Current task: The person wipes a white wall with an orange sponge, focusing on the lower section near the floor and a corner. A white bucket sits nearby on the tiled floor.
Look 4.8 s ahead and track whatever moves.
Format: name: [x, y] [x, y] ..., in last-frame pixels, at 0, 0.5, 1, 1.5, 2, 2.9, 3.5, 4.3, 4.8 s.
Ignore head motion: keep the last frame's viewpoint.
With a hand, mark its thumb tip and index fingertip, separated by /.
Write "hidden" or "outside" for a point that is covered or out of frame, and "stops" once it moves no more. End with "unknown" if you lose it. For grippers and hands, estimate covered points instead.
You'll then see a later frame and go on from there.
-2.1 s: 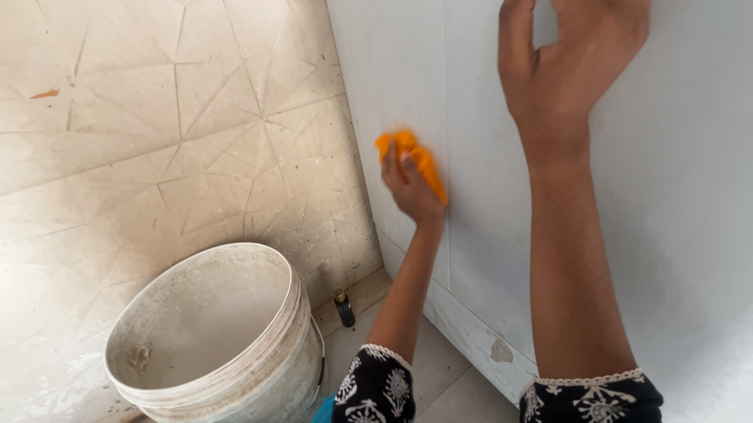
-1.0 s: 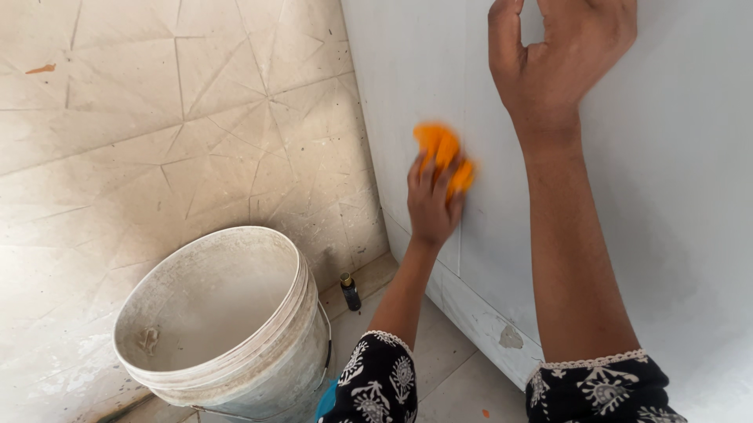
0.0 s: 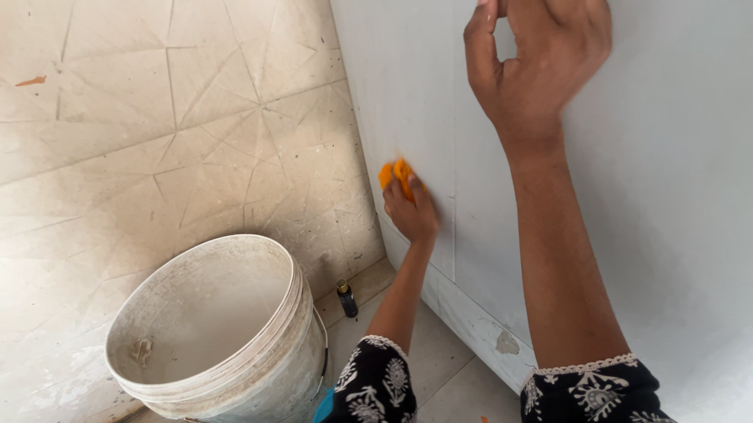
orange mesh sponge: [399, 177] [462, 122] [422, 220] [420, 129] [414, 182] [422, 134] [412, 162] [441, 152] [424, 152]
left hand: [414, 174]/[396, 168] [487, 149]/[472, 112] [409, 201]/[404, 202] [430, 132]/[409, 127] [402, 172]/[400, 158] [430, 137]/[415, 115] [424, 168]/[412, 157] [451, 175]/[440, 145] [433, 140]/[408, 131]
right hand: [498, 0]/[498, 19] [499, 4]/[501, 28] [516, 3]/[524, 36] [501, 16]/[497, 36] [494, 20]/[490, 38] [490, 18]/[488, 40] [492, 23]/[491, 42] [488, 22]/[488, 43] [481, 27]/[487, 53]

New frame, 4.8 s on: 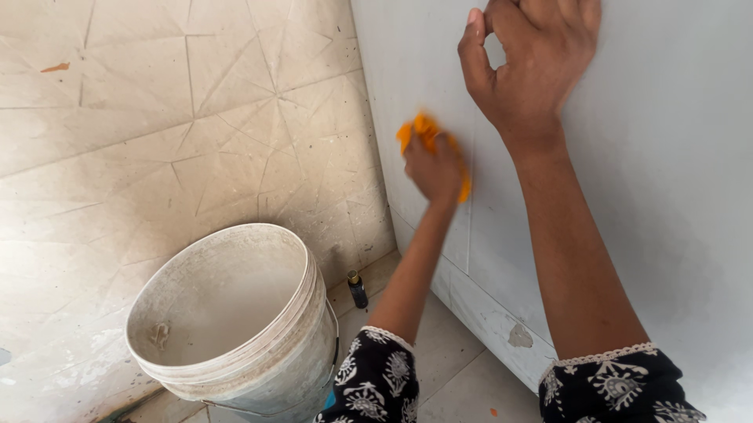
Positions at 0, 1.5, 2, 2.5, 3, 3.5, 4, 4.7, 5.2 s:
orange mesh sponge: [432, 147] [369, 171] [400, 144] [415, 119] [462, 26] [409, 202] [422, 70] [394, 107] [373, 69]
left hand: [441, 135]/[416, 126] [377, 158]/[385, 156] [389, 150]/[401, 151] [411, 136]/[415, 127] [386, 201]/[376, 196] [377, 260]/[379, 263] [384, 257]/[386, 263] [432, 274]/[431, 270] [433, 276]/[433, 273]
right hand: [489, 21]/[495, 48] [390, 198]/[366, 173] [401, 180]/[393, 137] [428, 149]/[417, 120] [465, 42]/[466, 6] [419, 201]/[406, 180] [431, 95]/[426, 63] [409, 108]/[401, 84] unknown

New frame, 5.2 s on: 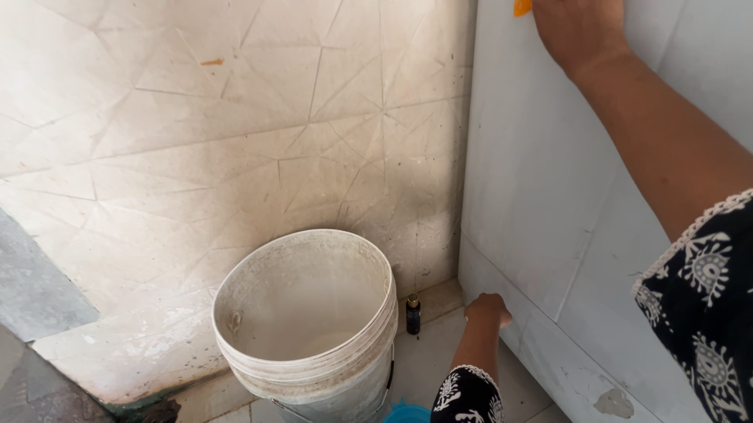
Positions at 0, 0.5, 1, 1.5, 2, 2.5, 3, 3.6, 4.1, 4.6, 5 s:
orange mesh sponge: [488, 110] [469, 78] [457, 157] [459, 220] [461, 248] [465, 275] [483, 293] [484, 325] [486, 280] [501, 202] [516, 194]
left hand: [496, 318]/[494, 315] [489, 298]/[482, 296] [463, 290]/[459, 292] [437, 292]/[441, 298] [437, 301]/[442, 310] [439, 301]/[444, 310] [449, 293]/[452, 302] [462, 284]/[466, 291] [471, 275]/[465, 283] [486, 216]/[497, 212] [513, 193]/[494, 185]

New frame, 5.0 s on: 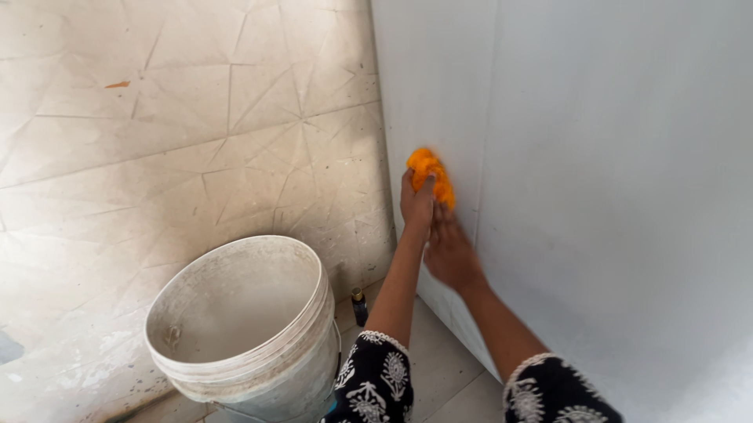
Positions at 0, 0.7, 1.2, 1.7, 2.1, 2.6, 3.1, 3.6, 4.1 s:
orange mesh sponge: [432, 176] [458, 149] [431, 183] [507, 150] [443, 163] [503, 165] [464, 135] [466, 179] [495, 113]
left hand: [427, 175]/[413, 169] [460, 155]/[444, 137] [442, 186]/[421, 185] [523, 172]/[495, 139] [457, 167]/[432, 160] [510, 187]/[493, 154] [481, 149]/[459, 130] [482, 198]/[464, 172] [506, 143]/[487, 118]
right hand: [427, 243]/[429, 209] [409, 258]/[403, 221] [414, 275]/[411, 268] [429, 274]/[427, 274] [423, 270]/[427, 273] [429, 271]/[429, 274] [425, 269]/[426, 270] [427, 271]/[428, 271] [426, 274]/[421, 267]

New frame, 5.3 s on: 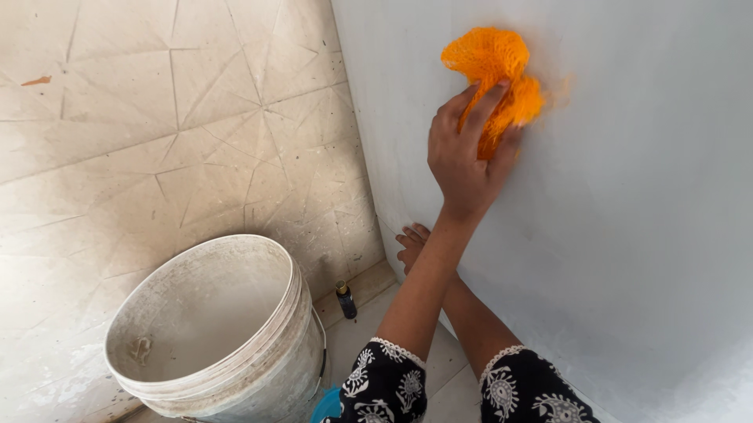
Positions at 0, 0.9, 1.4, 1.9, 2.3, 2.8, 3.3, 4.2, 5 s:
orange mesh sponge: [494, 85] [506, 88] [397, 141] [582, 153] [417, 119] [467, 91] [472, 91] [497, 80] [357, 108]
left hand: [515, 122]/[494, 88] [514, 140]/[504, 94] [419, 151]/[397, 144] [568, 196]/[581, 156] [438, 153]/[424, 123] [490, 144]/[476, 96] [486, 142]/[479, 97] [498, 136]/[495, 80] [336, 111]/[353, 94]
right hand: [410, 269]/[407, 263] [413, 259]/[407, 256] [409, 260]/[405, 249] [413, 258]/[408, 257] [415, 260]/[408, 256] [413, 264]/[408, 261] [415, 262]/[409, 259] [410, 255]/[405, 253] [402, 164]/[396, 158]

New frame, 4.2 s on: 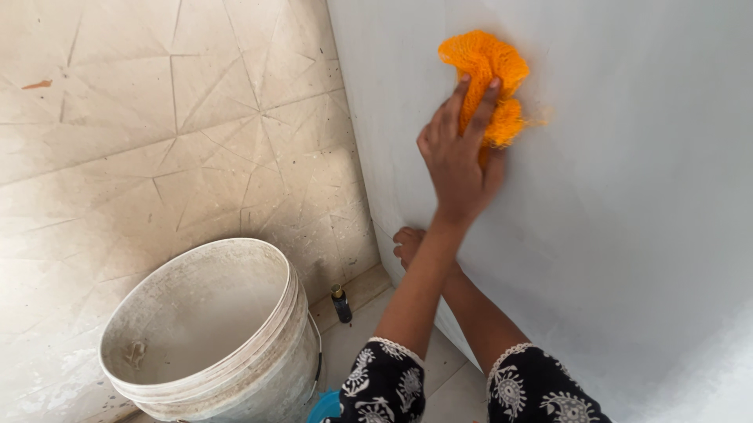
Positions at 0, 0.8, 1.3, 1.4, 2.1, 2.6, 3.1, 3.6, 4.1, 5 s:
orange mesh sponge: [488, 85] [353, 113] [377, 71] [387, 62] outside [442, 68] outside [485, 6] [416, 104] [418, 112]
left hand: [490, 138]/[487, 84] [333, 116]/[350, 100] [371, 107]/[400, 94] [373, 107]/[408, 92] [370, 100]/[443, 91] [384, 132]/[401, 121] [375, 154]/[383, 147] [373, 151]/[383, 140] [377, 158]/[386, 146] [381, 160]/[389, 147]
right hand: [406, 257]/[401, 255] [398, 166]/[392, 161] [362, 137]/[362, 93] [362, 123]/[358, 82] [524, 9]/outside [434, 97]/[423, 63] [501, 28]/outside [460, 48]/[459, 3] [410, 129]/[400, 101] [415, 143]/[405, 101]

